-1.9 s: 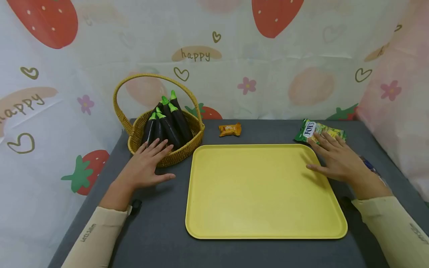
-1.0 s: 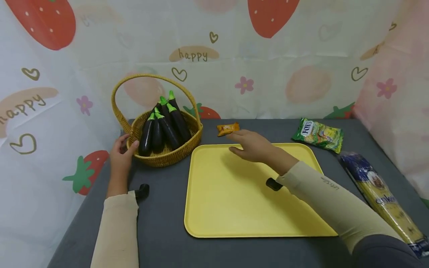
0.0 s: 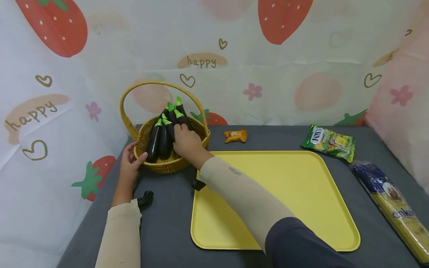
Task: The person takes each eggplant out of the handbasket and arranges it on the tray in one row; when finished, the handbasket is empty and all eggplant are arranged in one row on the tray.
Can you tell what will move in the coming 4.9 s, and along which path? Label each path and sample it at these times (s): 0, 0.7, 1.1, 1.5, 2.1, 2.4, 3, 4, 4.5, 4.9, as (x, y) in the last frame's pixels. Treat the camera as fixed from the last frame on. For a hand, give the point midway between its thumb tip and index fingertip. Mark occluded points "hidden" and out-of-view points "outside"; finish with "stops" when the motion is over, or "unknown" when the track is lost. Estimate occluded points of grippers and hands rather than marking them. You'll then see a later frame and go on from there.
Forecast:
dark eggplant with green stem: (170, 131) (172, 128) (200, 141) (216, 164) (209, 177) (207, 178) (205, 182) stops
dark eggplant with green stem: (183, 121) (183, 121) (183, 121) (183, 121) (183, 121) (183, 121) (183, 121) (182, 125) (180, 135) (160, 151)
right hand: (176, 137) (176, 126) (199, 136) (214, 153) (208, 163) (206, 162) (194, 144) (187, 126) (184, 126) (171, 143)

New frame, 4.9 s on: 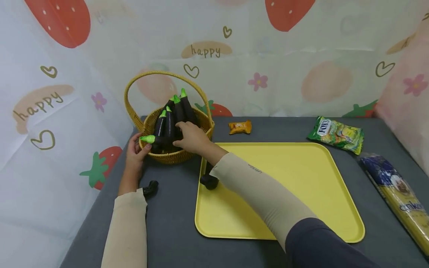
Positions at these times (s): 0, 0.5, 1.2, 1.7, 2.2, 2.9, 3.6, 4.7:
dark eggplant with green stem: (164, 142) (159, 138) (208, 129) (229, 160) (225, 168) (227, 172) stops
right hand: (175, 135) (167, 137) (208, 128) (225, 151) (223, 157) (202, 138) (173, 130) (172, 125)

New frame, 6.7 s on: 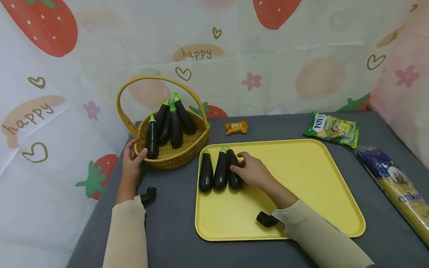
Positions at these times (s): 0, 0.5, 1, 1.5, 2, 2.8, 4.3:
dark eggplant with green stem: (234, 169) (232, 170) (228, 160) stops
dark eggplant with green stem: (152, 138) (152, 138) (152, 138) (152, 138) (151, 138) (153, 134) (249, 156)
right hand: (231, 158) (229, 158) (217, 142) (166, 135) (155, 140) (158, 136) (242, 152)

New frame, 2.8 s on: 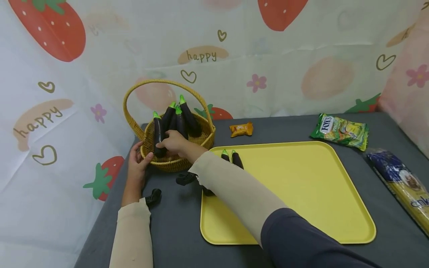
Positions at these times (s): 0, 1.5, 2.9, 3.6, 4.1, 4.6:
dark eggplant with green stem: (159, 136) (255, 159) (248, 163) stops
right hand: (163, 138) (247, 154) (239, 149) (183, 123) (185, 126) (183, 122)

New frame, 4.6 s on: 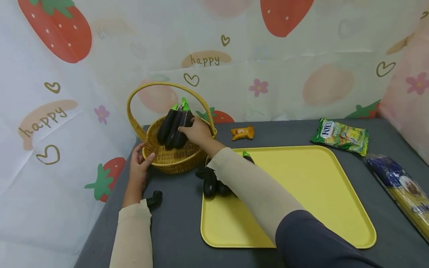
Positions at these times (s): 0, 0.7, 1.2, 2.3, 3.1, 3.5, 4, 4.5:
dark eggplant with green stem: (183, 127) (216, 145) (261, 156) (267, 173) (268, 177) stops
right hand: (185, 125) (215, 139) (256, 149) (263, 161) (203, 136) (188, 124) stops

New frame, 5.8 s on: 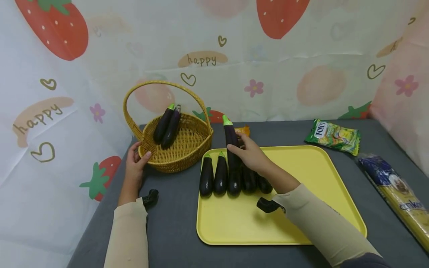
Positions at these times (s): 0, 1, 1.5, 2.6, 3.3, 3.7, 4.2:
dark eggplant with green stem: (232, 142) (277, 165) (278, 171) (274, 172) stops
right hand: (227, 137) (268, 156) (269, 162) (232, 139) (176, 129) stops

